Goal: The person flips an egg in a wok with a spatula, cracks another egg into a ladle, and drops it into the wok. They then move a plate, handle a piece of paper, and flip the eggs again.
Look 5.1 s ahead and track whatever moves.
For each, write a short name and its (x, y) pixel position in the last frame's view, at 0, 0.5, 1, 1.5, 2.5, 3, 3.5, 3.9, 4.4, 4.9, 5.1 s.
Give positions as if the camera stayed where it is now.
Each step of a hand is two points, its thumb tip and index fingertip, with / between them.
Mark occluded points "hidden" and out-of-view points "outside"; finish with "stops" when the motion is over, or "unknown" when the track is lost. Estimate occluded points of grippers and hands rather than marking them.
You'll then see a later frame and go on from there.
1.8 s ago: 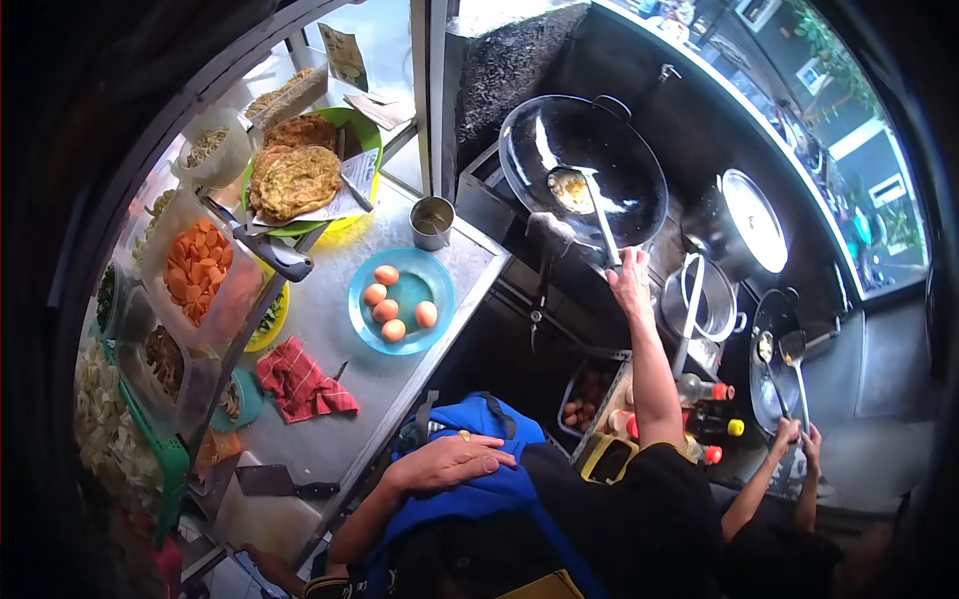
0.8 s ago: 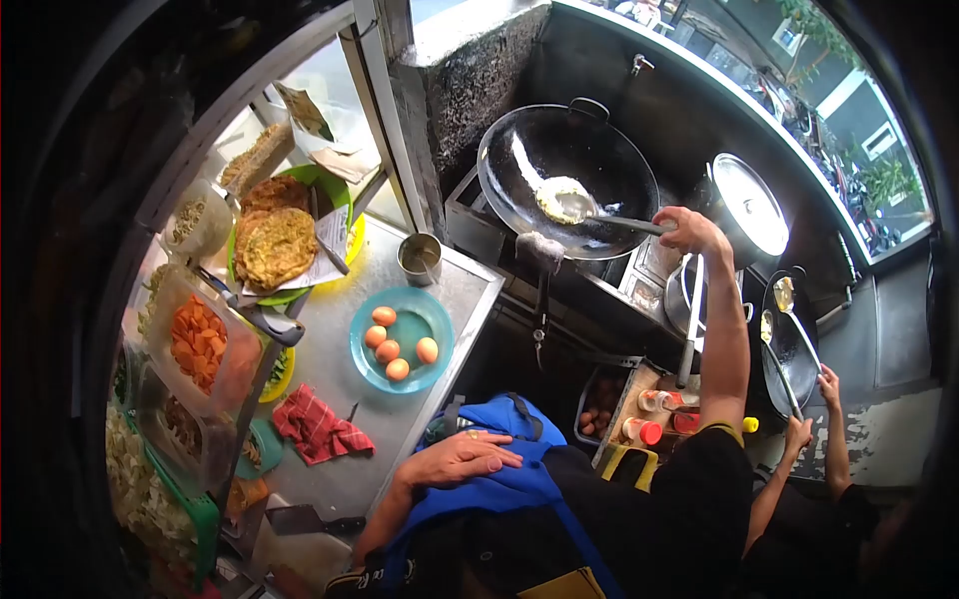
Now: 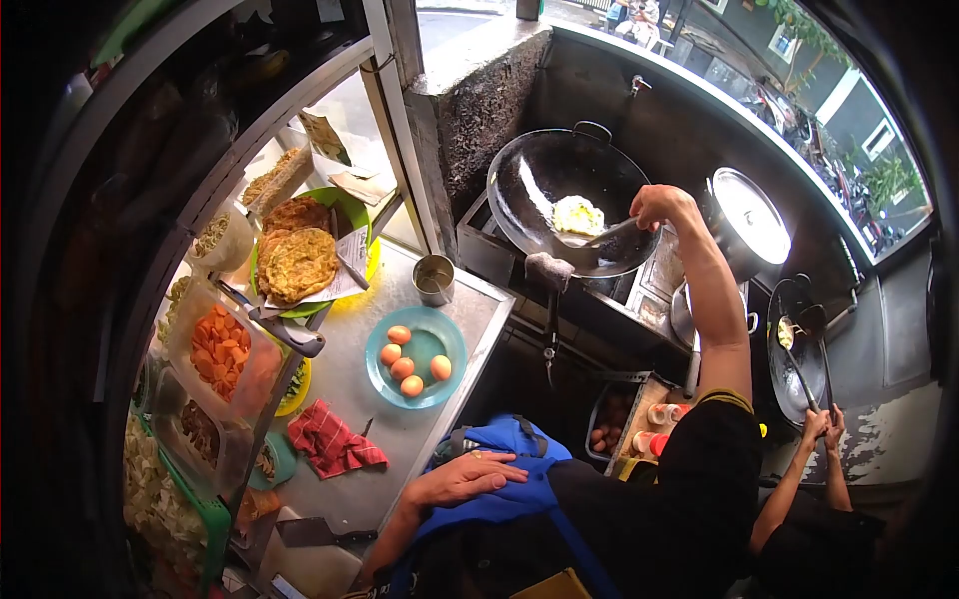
long-handled metal spatula: (602, 237) (605, 242) (628, 213) (610, 245) (621, 231) (630, 235) (596, 231) (587, 227) (626, 243) (580, 181) (574, 189)
fried egg: (577, 217) (577, 217) (577, 217) (577, 217) (577, 217) (577, 217) (572, 210) (570, 197) (592, 226) (564, 211) (564, 211)
right hand: (644, 227)/(634, 221) (653, 227)/(640, 220) (650, 197)/(651, 201) (652, 229)/(644, 221) (656, 219)/(647, 212) (661, 213)/(656, 203) (609, 250)/(612, 244) (601, 261)/(607, 248) (663, 265)/(657, 250) (609, 173)/(610, 179) (605, 191)/(606, 196)

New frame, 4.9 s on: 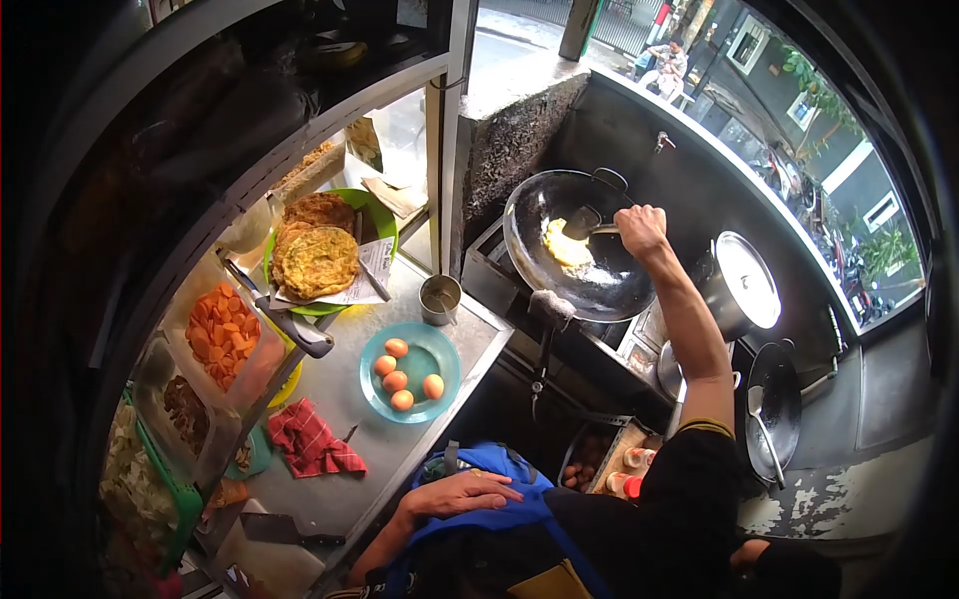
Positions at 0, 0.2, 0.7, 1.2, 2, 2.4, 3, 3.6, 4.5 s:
long-handled metal spatula: (598, 229) (590, 235) (632, 291) (610, 283) (631, 256) (641, 271) (632, 279) (617, 278) (623, 238)
right hand: (626, 226)/(626, 231) (619, 242)/(618, 247) (671, 293)/(662, 281) (642, 293)/(639, 283) (660, 268)/(656, 268) (676, 271)/(670, 269) (669, 281)/(661, 273) (651, 284)/(644, 274) (659, 263)/(652, 253)

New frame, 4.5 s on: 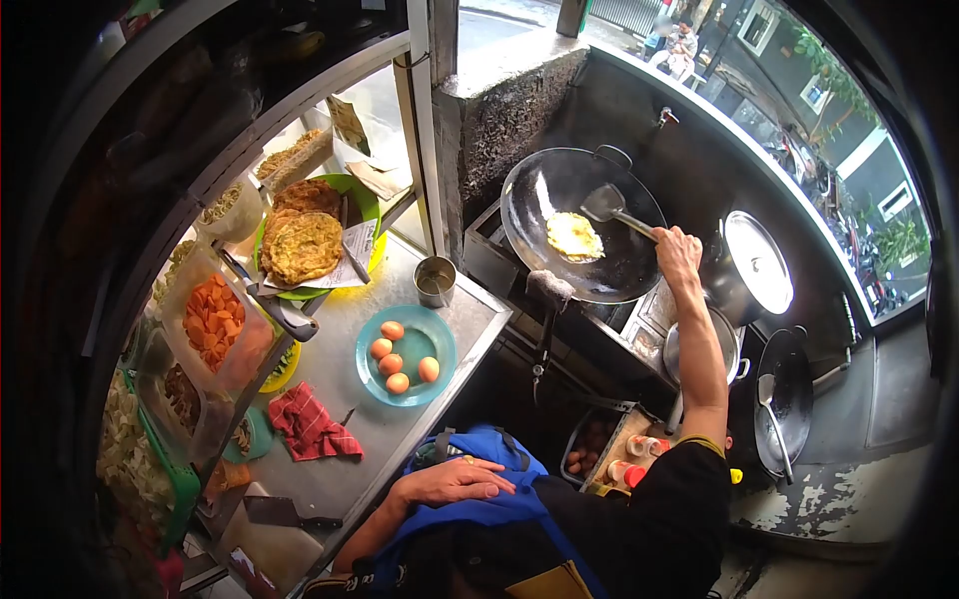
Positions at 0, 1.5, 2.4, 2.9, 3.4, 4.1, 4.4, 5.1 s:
long-handled metal spatula: (623, 216) (636, 256) (623, 240) (593, 223) (614, 240) (718, 384) (714, 384) (732, 378)
right hand: (662, 242)/(654, 231) (680, 265)/(672, 253) (666, 255)/(657, 246) (637, 256)/(639, 240) (647, 275)/(642, 268) (734, 423)/(741, 410) (723, 412)/(729, 401) (737, 429)/(746, 417)

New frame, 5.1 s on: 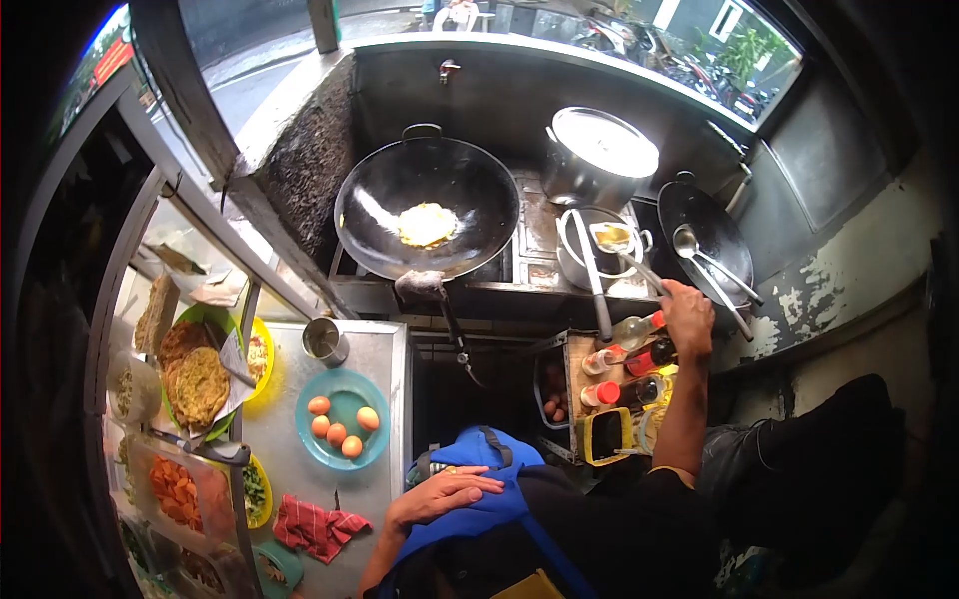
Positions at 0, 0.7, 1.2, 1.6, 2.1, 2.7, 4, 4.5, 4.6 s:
long-handled metal spatula: (631, 259) (427, 224) (453, 208) (463, 216) (476, 201) (467, 199) (456, 229) (466, 213) (467, 198)
right hand: (665, 300)/(668, 284) (475, 225)/(467, 218) (505, 215)/(495, 205) (507, 215)/(498, 210) (508, 204)/(508, 206) (502, 198)/(496, 199) (498, 212)/(488, 203) (500, 194)/(493, 196) (500, 189)/(495, 192)

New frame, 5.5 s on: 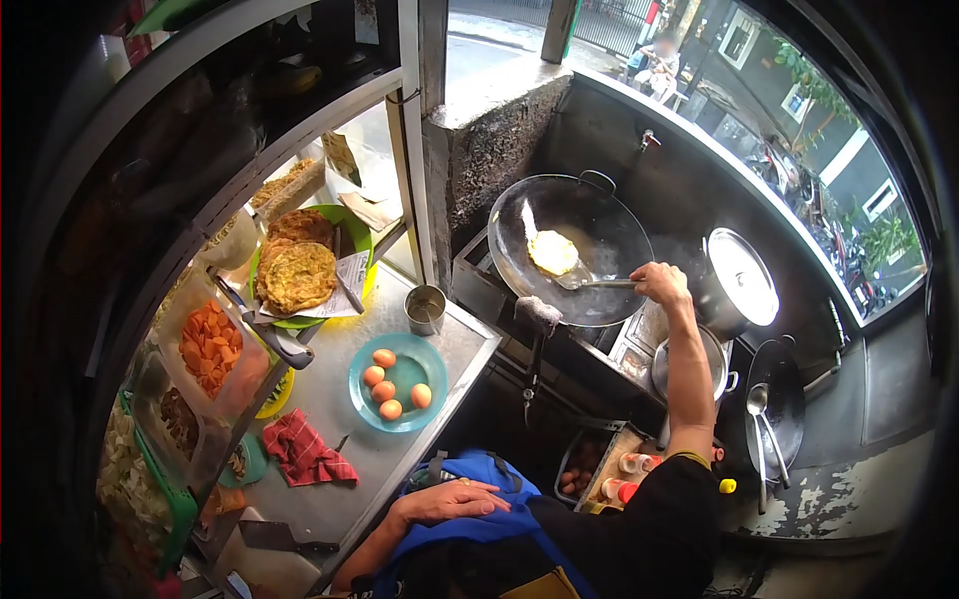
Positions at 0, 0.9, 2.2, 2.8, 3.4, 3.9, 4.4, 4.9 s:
long-handled metal spatula: (599, 282) (582, 258) (596, 267) (583, 285) (599, 278) (595, 294) (588, 289) (591, 272)
fried egg: (551, 252) (551, 252) (551, 252) (551, 252) (551, 252) (551, 252) (553, 257) (586, 227)
right hand: (639, 290)/(634, 276) (619, 275)/(612, 262) (632, 291)/(631, 277) (613, 314)/(612, 301) (636, 302)/(635, 289) (633, 289)/(627, 280) (623, 294)/(620, 284) (599, 304)/(602, 296)

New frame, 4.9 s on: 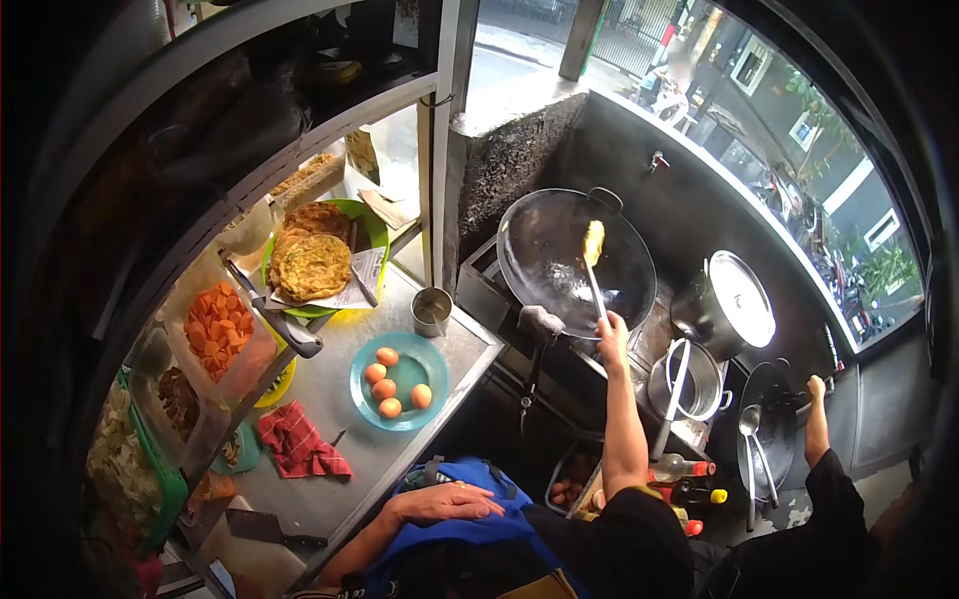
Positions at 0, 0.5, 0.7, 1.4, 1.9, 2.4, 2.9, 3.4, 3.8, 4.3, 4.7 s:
long-handled metal spatula: (595, 286) (613, 317) (596, 304) (578, 292) (590, 297) (601, 295) (595, 246) (579, 261) (592, 274) (589, 312) (589, 312)
fried egg: (593, 241) (587, 284) (560, 276) (560, 276) (560, 276) (563, 276) (558, 249) (565, 278) stops
right hand: (601, 317)/(604, 310) (624, 359)/(625, 352) (614, 344)/(620, 333) (605, 320)/(604, 305) (627, 317)/(624, 300) (639, 306)/(635, 289) (625, 241)/(625, 246) (614, 274)/(608, 264) (615, 294)/(611, 297) (526, 390)/(528, 383) (524, 404)/(523, 400)

